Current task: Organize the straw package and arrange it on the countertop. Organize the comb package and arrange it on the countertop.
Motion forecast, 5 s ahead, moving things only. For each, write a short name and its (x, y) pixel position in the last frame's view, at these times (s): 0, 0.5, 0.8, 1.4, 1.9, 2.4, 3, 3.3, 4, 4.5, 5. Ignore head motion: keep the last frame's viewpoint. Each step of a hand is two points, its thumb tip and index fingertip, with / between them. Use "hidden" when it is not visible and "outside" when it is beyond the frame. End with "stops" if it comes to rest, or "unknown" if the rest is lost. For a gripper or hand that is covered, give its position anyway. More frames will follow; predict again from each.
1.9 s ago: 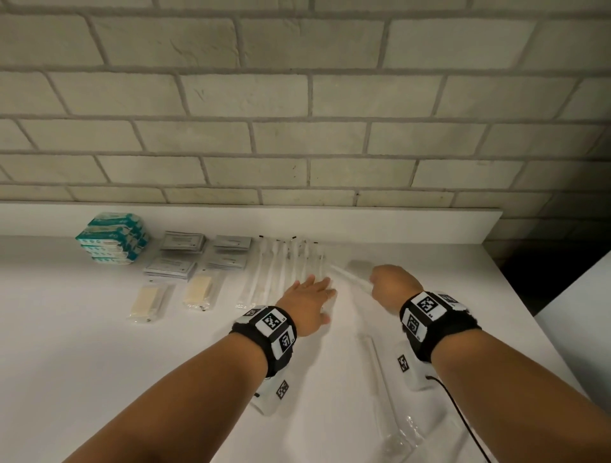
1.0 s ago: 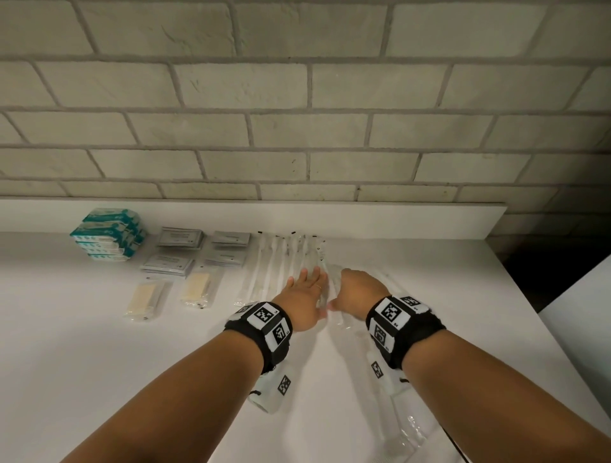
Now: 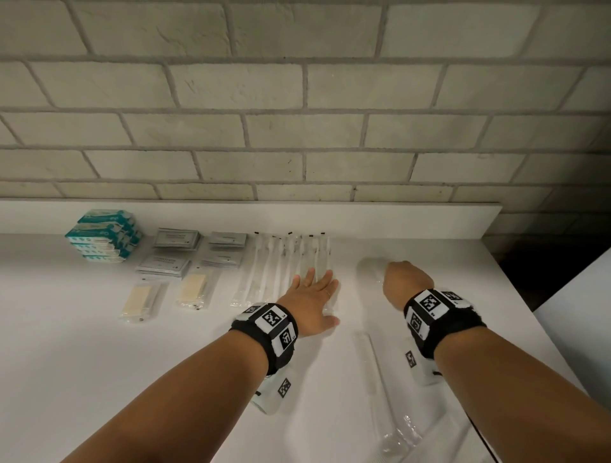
clear wrapped straw: (380, 271) (364, 277) (360, 263) (345, 268) (341, 270) (337, 263) stops
wrapped white comb: hidden hidden hidden hidden hidden (377, 410) (377, 450) (378, 446) (372, 373) (366, 298) (412, 308)
wrapped white comb: hidden hidden hidden hidden hidden (433, 444) outside outside (482, 387) (417, 325) (456, 314)
left hand: (336, 318)/(337, 278) (332, 311)/(334, 279) (332, 311)/(335, 279) (333, 311)/(334, 276) (336, 308)/(334, 272) (357, 396)/(366, 363) outside/(352, 437) outside/(340, 444) (369, 387)/(363, 395) (379, 322)/(361, 306) (396, 303)/(419, 303)
right hand: (397, 282)/(393, 279) (360, 282)/(372, 269) (375, 285)/(379, 273) (356, 283)/(347, 274) (341, 282)/(344, 264) (453, 411)/(434, 380) outside outside (460, 368)/(467, 355) (394, 309)/(392, 316) (421, 298)/(422, 305)

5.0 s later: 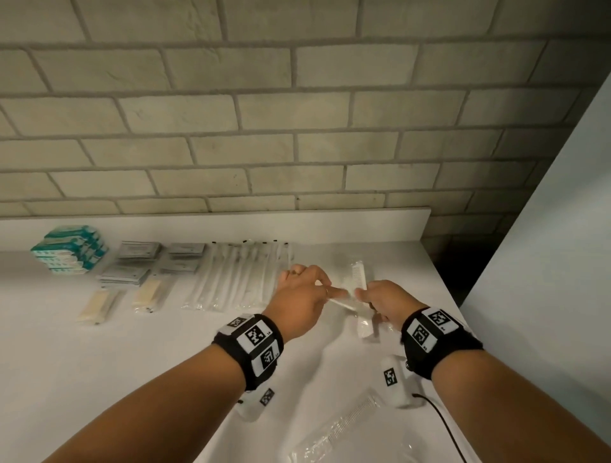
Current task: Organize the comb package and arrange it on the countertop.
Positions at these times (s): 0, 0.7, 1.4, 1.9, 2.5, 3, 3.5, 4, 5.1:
wrapped white comb: (336, 300) (325, 305) (307, 280) (308, 271) stops
wrapped white comb: (362, 300) (345, 313) (327, 291) (324, 269) stops
wrapped white comb: hidden (370, 287) hidden hidden (357, 245) (344, 296) (333, 280) (347, 279) (347, 279)
wrapped white comb: hidden hidden hidden hidden (367, 284) (369, 280) (371, 277) (372, 273) (363, 276)
left hand: (322, 296)/(343, 294) (341, 342)/(330, 321) (314, 300)/(314, 275) (320, 291)/(319, 266) (332, 301)/(328, 279) (333, 301)/(330, 282) (332, 302)/(333, 284) (331, 296)/(331, 276) (352, 292)/(347, 272)
right hand: (352, 292)/(355, 299) (363, 327)/(346, 303) (333, 301)/(326, 274) (356, 270)/(354, 255) (364, 250)/(366, 250) (349, 280)/(350, 280) (337, 286)/(342, 282) (372, 288)/(376, 271) (368, 290)/(357, 266)

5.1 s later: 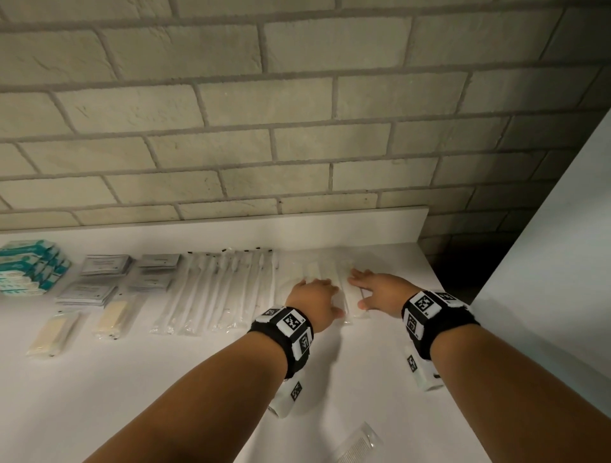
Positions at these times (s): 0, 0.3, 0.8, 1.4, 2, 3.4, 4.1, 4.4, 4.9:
wrapped white comb: (337, 289) (337, 289) (318, 286) (331, 277) stops
wrapped white comb: (355, 288) (355, 289) (343, 285) (345, 288) (351, 287) (349, 278) stops
wrapped white comb: hidden hidden hidden hidden hidden outside (403, 352) (379, 312) (375, 289)
wrapped white comb: hidden hidden hidden hidden (347, 452) (327, 433) (350, 400) (356, 403) (356, 403)
left hand: (343, 307)/(337, 283) (332, 298)/(327, 273) (300, 310)/(298, 285) (316, 307)/(319, 289) (336, 322)/(343, 298) outside/(294, 455) (361, 401)/(332, 387) (343, 314)/(354, 299) (351, 308)/(359, 287)
right hand: (360, 304)/(349, 274) (357, 296)/(351, 269) (320, 312)/(312, 288) (345, 302)/(336, 282) (364, 299)/(353, 278) outside (417, 356)/(425, 348) (393, 324)/(392, 300) (382, 311)/(366, 283)

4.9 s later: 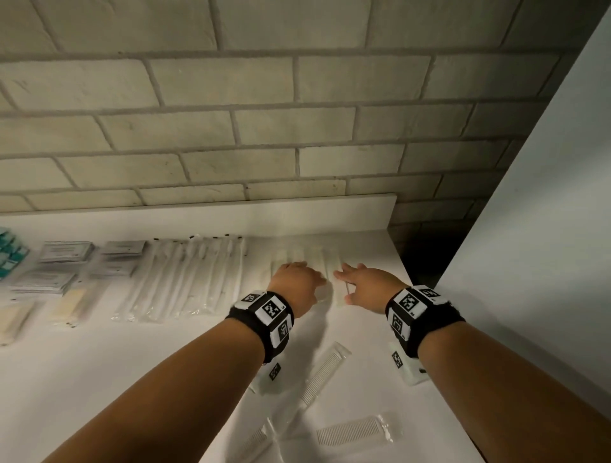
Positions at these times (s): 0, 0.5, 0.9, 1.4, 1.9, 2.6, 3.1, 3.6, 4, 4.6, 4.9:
wrapped white comb: (315, 384) (315, 384) (317, 352) (386, 347) (370, 291) (360, 272) stops
wrapped white comb: (263, 439) (263, 439) (263, 439) (263, 439) (263, 439) (263, 439) (345, 320) (378, 283) (371, 271) stops
wrapped white comb: (339, 436) (339, 436) (339, 436) (339, 436) (339, 436) (339, 436) (339, 436) (339, 436) (339, 436) (339, 436) (330, 377)
left hand: (316, 293)/(326, 273) (302, 285)/(322, 278) (297, 286)/(323, 273) (311, 284)/(326, 276) (343, 291)/(337, 272) (319, 279)/(339, 275) (314, 278)/(337, 276) (338, 278)/(345, 266) (361, 294)/(349, 272) stops
right hand: (347, 297)/(333, 269) (340, 357)/(321, 336) (357, 334)/(341, 335) (378, 332)/(370, 311) (380, 303)/(361, 274) (321, 387)/(317, 373) (391, 326)/(383, 322) (386, 286)/(384, 276) (384, 290)/(368, 264) (347, 455)/(324, 396) (355, 384)/(343, 366)

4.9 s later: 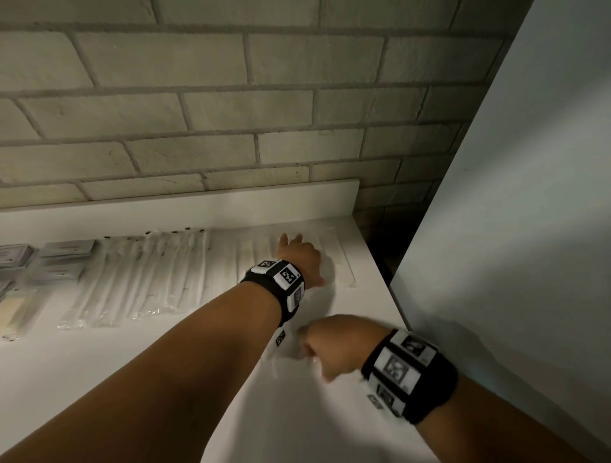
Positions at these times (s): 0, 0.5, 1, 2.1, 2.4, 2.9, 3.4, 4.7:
wrapped white comb: (301, 363) (358, 281) (352, 233) (356, 258) (354, 256) (353, 256) (352, 250) (349, 251)
left hand: (324, 278)/(315, 257) (305, 263)/(320, 260) (307, 260)/(321, 260) (328, 276)/(322, 262) (340, 275)/(339, 259) (337, 270)/(341, 262) (322, 280)/(328, 263) (282, 299)/(293, 265)
right hand: (324, 367)/(313, 351) (351, 271)/(353, 274) (337, 229)/(345, 229) (372, 268)/(368, 263) (367, 261)/(354, 252) (367, 263)/(355, 249) (358, 272)/(340, 260) (330, 278)/(300, 271)

